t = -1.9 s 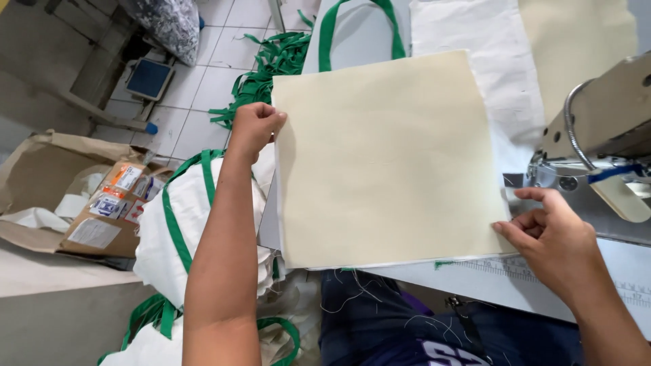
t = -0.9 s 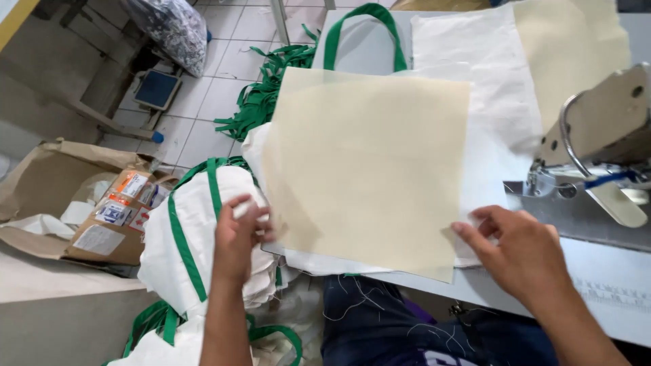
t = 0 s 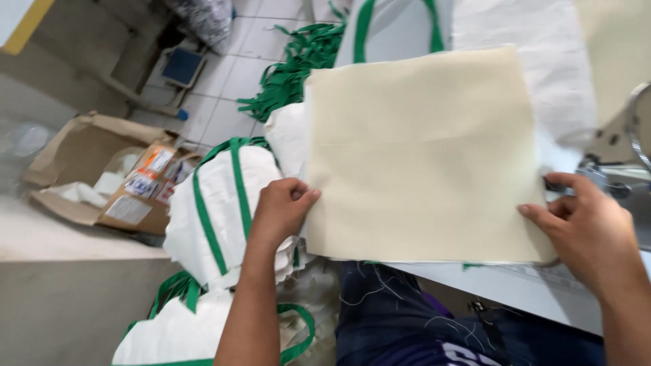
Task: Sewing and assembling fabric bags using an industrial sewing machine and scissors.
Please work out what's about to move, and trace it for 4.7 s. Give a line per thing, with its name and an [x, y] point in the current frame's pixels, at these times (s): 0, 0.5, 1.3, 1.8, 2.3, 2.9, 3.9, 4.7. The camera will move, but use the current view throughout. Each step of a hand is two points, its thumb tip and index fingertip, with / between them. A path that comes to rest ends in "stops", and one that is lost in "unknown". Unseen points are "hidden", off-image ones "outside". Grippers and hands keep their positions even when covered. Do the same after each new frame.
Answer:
beige square fabric panel: [422, 161] [419, 161] [421, 158] [424, 157] [433, 153] [425, 157] [424, 158] [401, 147]
left hand: [315, 193]/[308, 204] [316, 197]/[308, 204] [321, 195]/[312, 203] [318, 195]/[307, 203] [314, 193]/[293, 168] [324, 98]/[314, 108] [323, 72]/[312, 69] [277, 81]/[280, 83]
right hand: [523, 207]/[548, 183] [521, 208]/[553, 183] [533, 225]/[556, 192] [533, 222]/[558, 188] [538, 216]/[533, 214] [532, 220]/[562, 185] [533, 234]/[560, 193] [506, 195]/[538, 156]

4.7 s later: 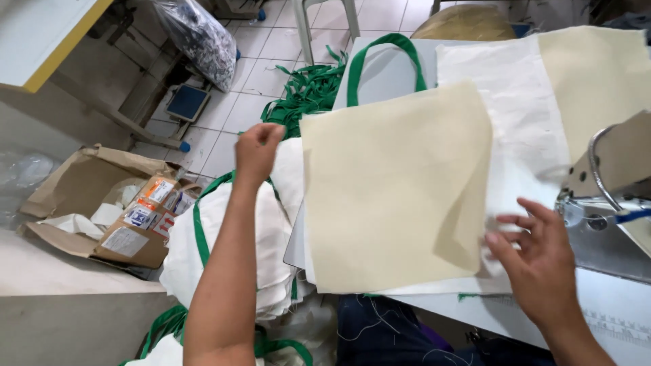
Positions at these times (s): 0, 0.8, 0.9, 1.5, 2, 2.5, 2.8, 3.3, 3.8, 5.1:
beige square fabric panel: [395, 191] [423, 191] [401, 187] [377, 199] [365, 195] [408, 202] [411, 201] [411, 198] [416, 204] [418, 200]
left hand: [281, 129]/[283, 131] [367, 111]/[360, 120] [341, 116]/[334, 124] [305, 136]/[301, 152] [283, 169]/[276, 176] [317, 208]/[310, 220] [322, 210]/[313, 221] [325, 210]/[317, 219] [315, 206]/[308, 215] [312, 205]/[303, 214]
right hand: [492, 238]/[518, 202] [481, 250]/[539, 198] [454, 271]/[480, 223] [385, 327]/[389, 280] [459, 295]/[454, 278] [540, 288]/[528, 271] [540, 286]/[530, 261] [524, 278]/[531, 260] [526, 274]/[538, 255] [533, 271]/[549, 250]

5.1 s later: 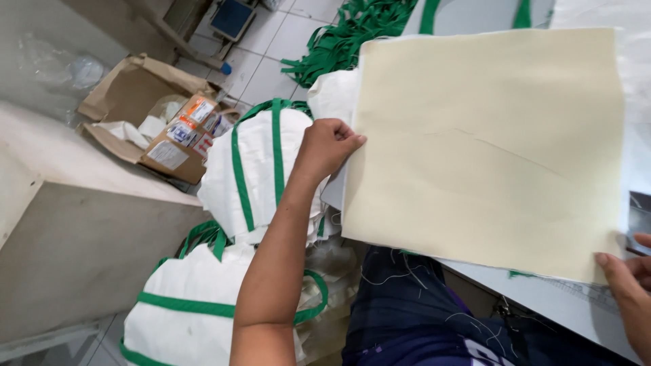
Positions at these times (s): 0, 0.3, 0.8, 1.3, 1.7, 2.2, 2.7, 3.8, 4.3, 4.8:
beige square fabric panel: [488, 150] [486, 149] [476, 149] [489, 154] [483, 155] [544, 151] [391, 51] [490, 153] [486, 152] [488, 143]
left hand: [362, 138]/[351, 146] [361, 139]/[348, 142] [313, 150]/[303, 150] [464, 61]/[461, 30] [491, 57]/[494, 30] [504, 15]/[471, 29] outside [373, 127]/[365, 136] [368, 126]/[353, 135] [372, 118]/[352, 122]
right hand: [605, 253]/[635, 234] [601, 250]/[633, 232] [598, 252]/[625, 239] [596, 265]/[619, 251] [588, 266]/[617, 252] [600, 272]/outside [498, 173]/[532, 135] [601, 238]/[600, 225] [591, 234]/[602, 222] [593, 232]/[612, 212]

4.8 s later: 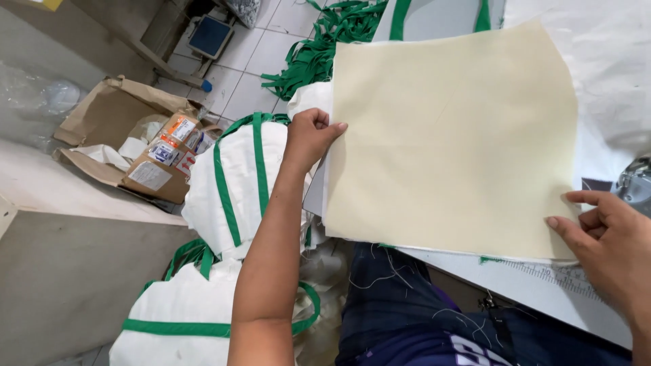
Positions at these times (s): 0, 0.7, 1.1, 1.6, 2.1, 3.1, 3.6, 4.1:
beige square fabric panel: [453, 142] [449, 148] [434, 150] [443, 156] [434, 156] [444, 146] [451, 145] [450, 143]
left hand: [344, 125]/[326, 131] [341, 123]/[325, 131] [362, 99]/[345, 84] [520, 49]/[524, 30] [522, 67]/[531, 35] [473, 216]/[472, 164] [467, 215]/[464, 160] [467, 213]/[463, 158]
right hand: [554, 218]/[570, 199] [550, 221]/[569, 198] [545, 227]/[557, 205] [544, 229]/[555, 207] [544, 230]/[556, 205] [549, 236]/[577, 199] [547, 228]/[575, 194] [546, 231]/[579, 194]

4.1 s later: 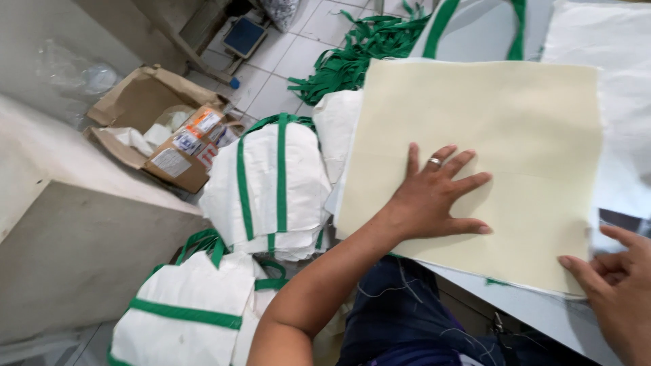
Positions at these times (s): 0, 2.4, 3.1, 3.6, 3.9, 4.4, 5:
beige square fabric panel: [473, 163] [478, 146] stops
white hemmed pocket fabric piece: hidden [336, 130] [196, 172] [272, 244] [350, 219] [474, 190] [476, 200]
left hand: [487, 232]/[488, 178] [351, 161]/[349, 161] [149, 147]/[162, 131] [248, 103]/[262, 106] [297, 108]/[303, 121] [380, 143]/[380, 132] [358, 168]/[353, 142]

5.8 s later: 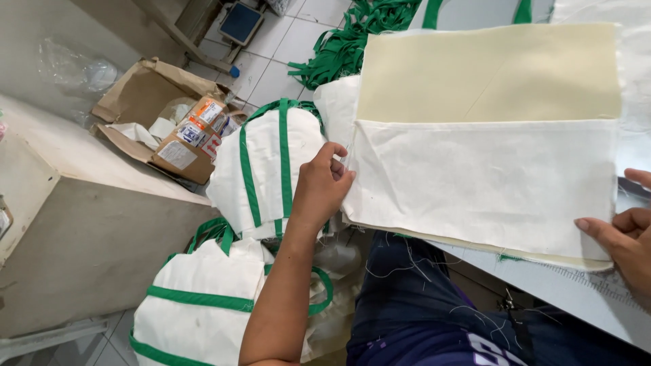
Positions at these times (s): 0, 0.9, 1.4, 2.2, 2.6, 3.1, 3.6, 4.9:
beige square fabric panel: [488, 104] [488, 104] [488, 104] [488, 104] [488, 104] [488, 104] [489, 92] [527, 168]
white bag panel with green handle: [432, 12] [432, 12] [432, 12] [432, 12] [432, 12] [432, 12] outside [442, 55]
white hemmed pocket fabric piece: [482, 185] [472, 178] [472, 176] [478, 188] [478, 192] [477, 185] [464, 182] [521, 279]
left hand: [352, 174]/[347, 158] [357, 173]/[352, 159] [357, 171]/[351, 158] [348, 172]/[345, 159] [343, 173]/[356, 143] [353, 174]/[363, 147] [597, 208]/[596, 158] [645, 330]/[637, 244]
right hand: [584, 220]/[627, 169] [591, 231]/[617, 175] [596, 241]/[619, 175] [581, 242]/[587, 200] [581, 251]/[582, 210] [585, 243]/[580, 206] [596, 244]/[580, 211] outside

